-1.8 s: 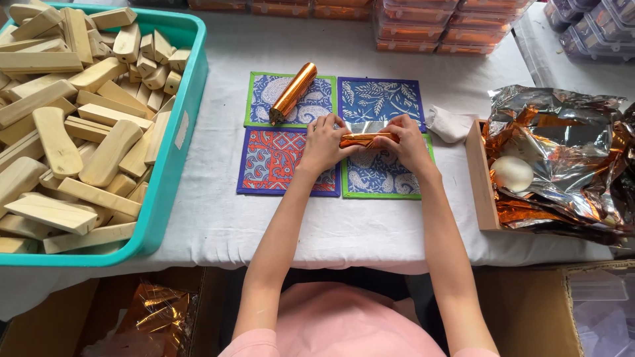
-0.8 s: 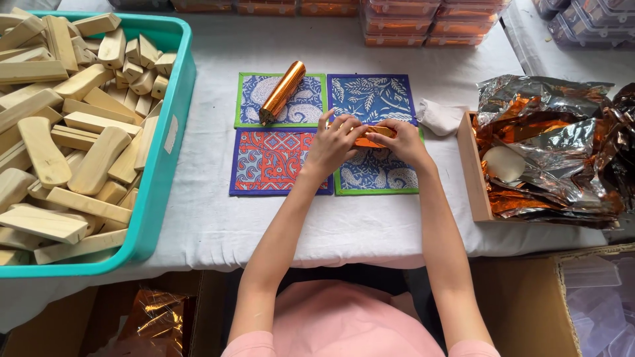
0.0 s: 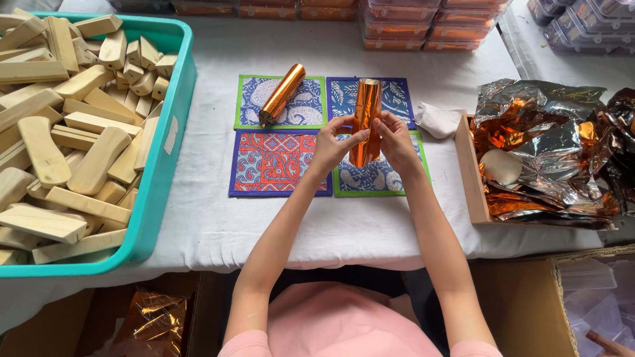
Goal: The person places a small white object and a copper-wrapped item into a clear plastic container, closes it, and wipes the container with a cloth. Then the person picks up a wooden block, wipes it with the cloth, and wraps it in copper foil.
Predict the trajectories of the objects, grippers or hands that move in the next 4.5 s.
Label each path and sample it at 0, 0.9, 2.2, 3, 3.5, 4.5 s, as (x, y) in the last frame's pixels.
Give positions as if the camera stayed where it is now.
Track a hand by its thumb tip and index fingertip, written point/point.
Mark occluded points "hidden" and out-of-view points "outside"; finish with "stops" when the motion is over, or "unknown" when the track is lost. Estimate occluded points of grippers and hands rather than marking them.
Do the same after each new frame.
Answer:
copper foil-wrapped roll: (366, 121) (361, 131) (370, 126) (366, 126) (346, 115) (293, 88)
left hand: (367, 134)/(359, 119) (351, 121)/(347, 106) (363, 148)/(359, 131) (362, 141)/(355, 134) (336, 126)/(326, 117) (293, 105)/(278, 99)
right hand: (378, 120)/(373, 117) (370, 124)/(369, 120) (408, 106)/(396, 92) (385, 111)/(388, 101) (366, 110)/(366, 99) (306, 75)/(305, 69)

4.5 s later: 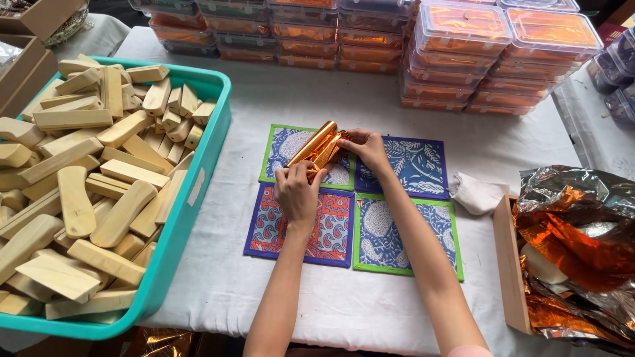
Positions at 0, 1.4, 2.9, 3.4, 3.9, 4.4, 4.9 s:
copper foil-wrapped roll: (325, 154) (333, 177) stops
clear plastic hinged container: hidden hidden hidden hidden hidden (479, 155) (376, 170)
left hand: (323, 174)/(309, 167) (407, 253)/(404, 221) (408, 250)/(405, 219) (409, 250)/(406, 219) (411, 252)/(407, 220) (373, 204)/(364, 172) (386, 208)/(354, 169)

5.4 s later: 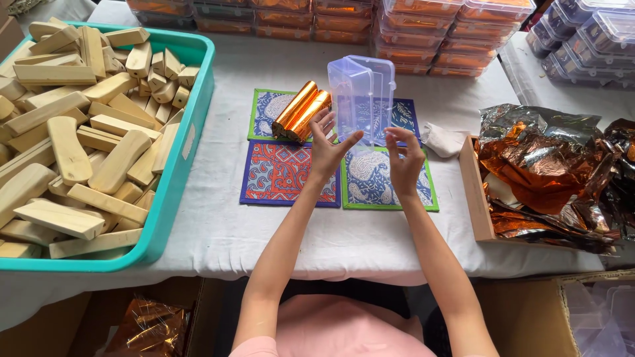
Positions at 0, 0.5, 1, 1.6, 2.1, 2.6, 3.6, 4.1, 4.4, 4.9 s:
clear plastic hinged container: (361, 101) (360, 116) (355, 119) (371, 120) (371, 137) stops
small white cloth: (443, 140) (443, 140) (443, 140) (443, 140) (443, 140) (446, 133) (384, 153) (378, 156) stops
left hand: (361, 135)/(326, 110) (329, 132)/(363, 119) (365, 153)/(349, 113) (351, 137)/(349, 114) (341, 147)/(344, 131) (342, 146)/(335, 127) (365, 176)/(349, 121) stops
right hand: (387, 136)/(389, 129) (402, 137)/(400, 130) (413, 130)/(385, 122) (411, 131)/(409, 119) (405, 138)/(411, 132) (417, 147)/(432, 134) (421, 125)/(414, 128) (380, 156)/(392, 142) (383, 159)/(388, 145) (403, 142)/(406, 131)

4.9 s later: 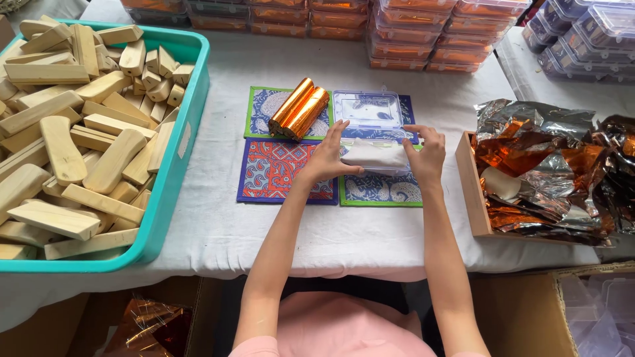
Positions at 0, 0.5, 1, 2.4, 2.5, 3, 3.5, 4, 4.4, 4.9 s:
small white cloth: (375, 154) (362, 154) (351, 147) (345, 151) (345, 147) (369, 151) (359, 154) (346, 147) (352, 141) (367, 147)
right hand: (402, 141)/(405, 129) (367, 160)/(369, 163) (355, 150)/(356, 143) (350, 159)/(345, 152) (353, 157)/(347, 148) (386, 148)/(382, 143) (370, 163)/(367, 160) (350, 155)/(344, 149) (365, 152)/(360, 141) (382, 152)/(379, 149)

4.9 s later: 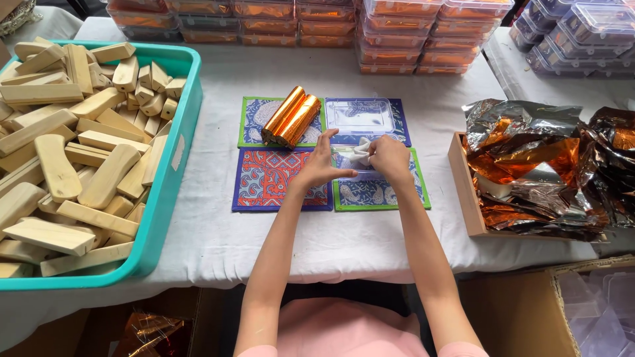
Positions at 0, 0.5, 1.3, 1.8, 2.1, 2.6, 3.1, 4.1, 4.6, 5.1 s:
copper foil-wrapped roll: (299, 120) (299, 120) (299, 120) (300, 116) (303, 117) (302, 119) (348, 114) (373, 117) (375, 131) (358, 157)
small white cloth: (359, 153) (341, 160) (427, 121) stops
left hand: (358, 178)/(334, 128) (355, 180)/(334, 128) (357, 181)/(337, 128) (307, 141)/(298, 119) (299, 143)/(284, 119) (303, 132)/(282, 124) (323, 129)/(311, 124) (363, 147)/(343, 124) (340, 137)/(336, 120) (352, 159)/(345, 136)
right hand: (374, 157)/(371, 154) (348, 167)/(339, 161) (399, 132)/(407, 117) (393, 138)/(388, 125) (392, 138)/(388, 126) (385, 133)/(390, 116) (372, 125)/(374, 111) (371, 123)/(366, 120) (379, 134)/(375, 131) (364, 159)/(360, 148)

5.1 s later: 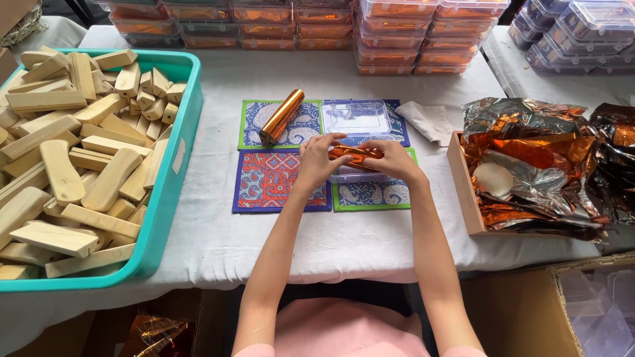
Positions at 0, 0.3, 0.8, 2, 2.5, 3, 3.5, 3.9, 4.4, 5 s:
copper foil-wrapped roll: (282, 116) (282, 116) (282, 116) (283, 115) (282, 117) (359, 117) (363, 119) (366, 119) (376, 119) (361, 140)
left hand: (351, 159)/(345, 137) (352, 164)/(343, 153) (347, 157)/(338, 155) (285, 138)/(266, 119) (281, 129)/(267, 123) (336, 131)/(338, 129) (349, 139)/(341, 128) (353, 144)/(345, 123) (353, 149)/(349, 126) (338, 132)/(329, 119)
right hand: (363, 160)/(359, 149) (365, 157)/(361, 150) (368, 156)/(363, 156) (375, 126)/(378, 120) (370, 130)/(373, 124) (369, 128)/(378, 109) (379, 121)/(372, 125) (376, 123)/(369, 119) (377, 120)/(381, 114) (365, 151)/(362, 121)

